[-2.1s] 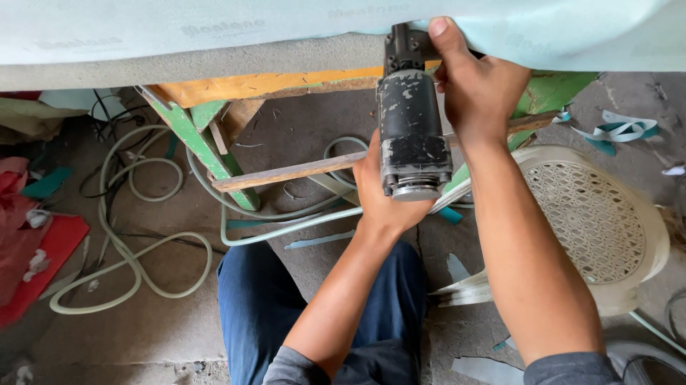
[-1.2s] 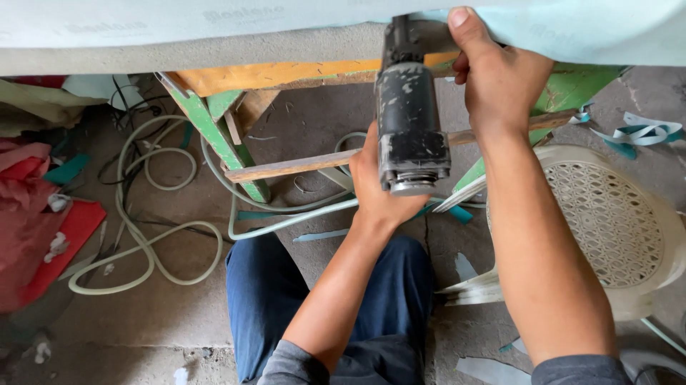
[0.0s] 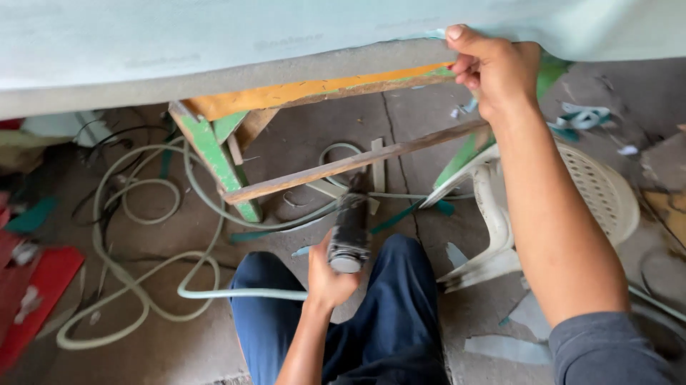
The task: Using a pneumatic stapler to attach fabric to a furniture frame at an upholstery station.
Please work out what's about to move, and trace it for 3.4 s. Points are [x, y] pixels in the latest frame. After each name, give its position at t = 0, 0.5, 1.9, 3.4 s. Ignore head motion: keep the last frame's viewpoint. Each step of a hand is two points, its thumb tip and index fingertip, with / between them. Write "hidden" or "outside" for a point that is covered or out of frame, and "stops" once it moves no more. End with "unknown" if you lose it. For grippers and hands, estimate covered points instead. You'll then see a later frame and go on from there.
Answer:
black pneumatic stapler: [350, 227] [351, 282] [476, 270] [501, 97]
light blue upholstery fabric: [343, 24] [309, 4] [508, 10] [444, 14]
left hand: [358, 258]/[354, 248] [358, 310]/[355, 293] [500, 287]/[493, 291] [514, 138]/[494, 102]
right hand: [451, 31]/[451, 43] [486, 38]/[484, 48] [523, 22]/[524, 32] [524, 17]/[517, 53]

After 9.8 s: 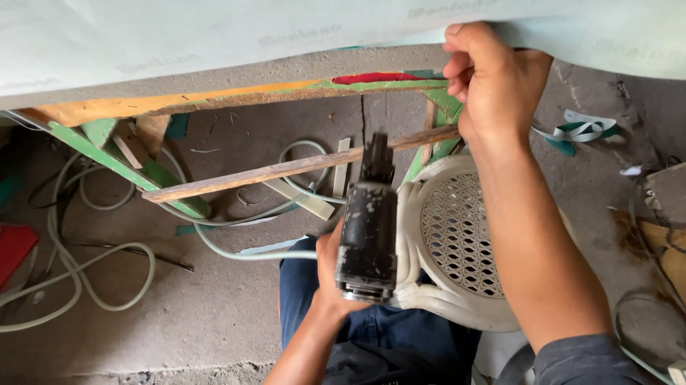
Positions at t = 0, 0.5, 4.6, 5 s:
black pneumatic stapler: [369, 230] [411, 144] [391, 189] [388, 188]
light blue upholstery fabric: [311, 24] [311, 28] [236, 42] [267, 34]
left hand: [387, 249]/[375, 233] [428, 195]/[401, 147] [406, 228]/[399, 232] [411, 225]/[394, 241]

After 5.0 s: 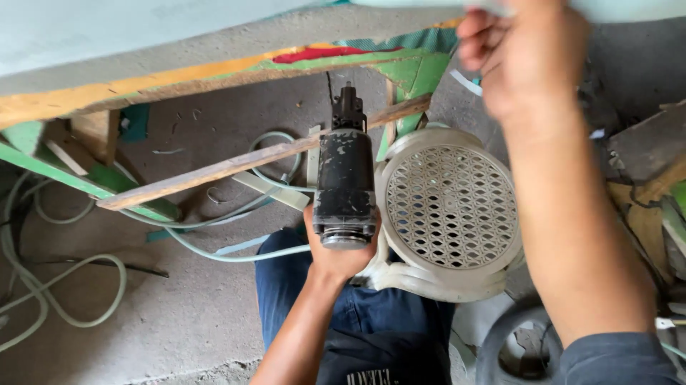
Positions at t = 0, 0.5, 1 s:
black pneumatic stapler: [346, 174] [363, 171] [408, 114]
light blue upholstery fabric: [193, 17] outside outside
left hand: [374, 210]/[357, 228] [390, 205]/[376, 215] [425, 163]/[410, 137]
right hand: outside/[479, 10] outside/[466, 7] outside/[461, 9]

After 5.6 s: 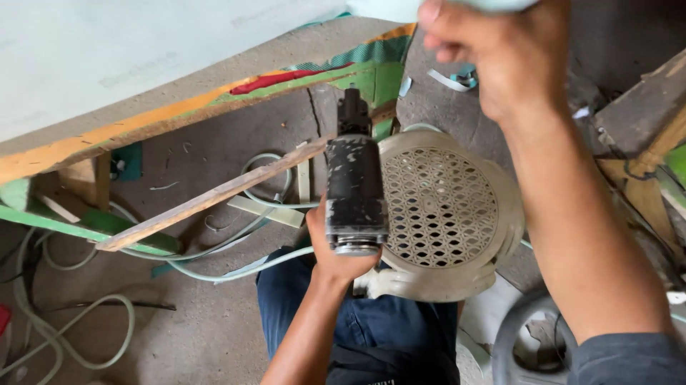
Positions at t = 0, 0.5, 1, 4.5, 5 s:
black pneumatic stapler: [354, 182] [368, 124] [405, 98] [395, 97] [381, 98]
light blue upholstery fabric: [161, 43] [210, 13] [230, 4] [170, 46] [218, 26]
left hand: [374, 216]/[364, 221] [354, 155]/[371, 158] [437, 140]/[425, 148] [418, 144]/[405, 128] [405, 137]/[400, 144]
right hand: [428, 4]/outside outside/[416, 15] outside/[421, 14] unknown

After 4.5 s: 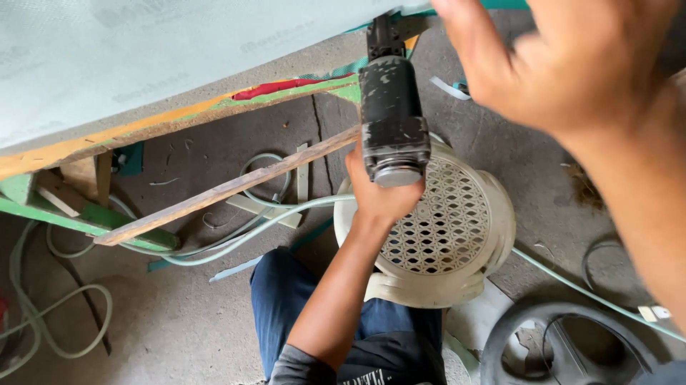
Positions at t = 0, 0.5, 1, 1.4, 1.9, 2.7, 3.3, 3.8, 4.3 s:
black pneumatic stapler: [391, 107] [379, 107] [390, 112] [396, 107] [418, 102] [444, 99] [459, 94] [413, 111] [427, 143]
light blue upholstery fabric: [171, 48] [221, 28] [232, 21] [231, 17] [244, 19] [256, 21] [246, 22] [198, 35] [221, 19]
left hand: [411, 154]/[400, 138] [400, 146]/[395, 152] [364, 141]/[390, 143] [378, 131]/[395, 128] [438, 148]/[428, 145] [467, 138]/[439, 111] [483, 135]/[450, 104] [391, 141]/[404, 153] [438, 195]/[424, 175]

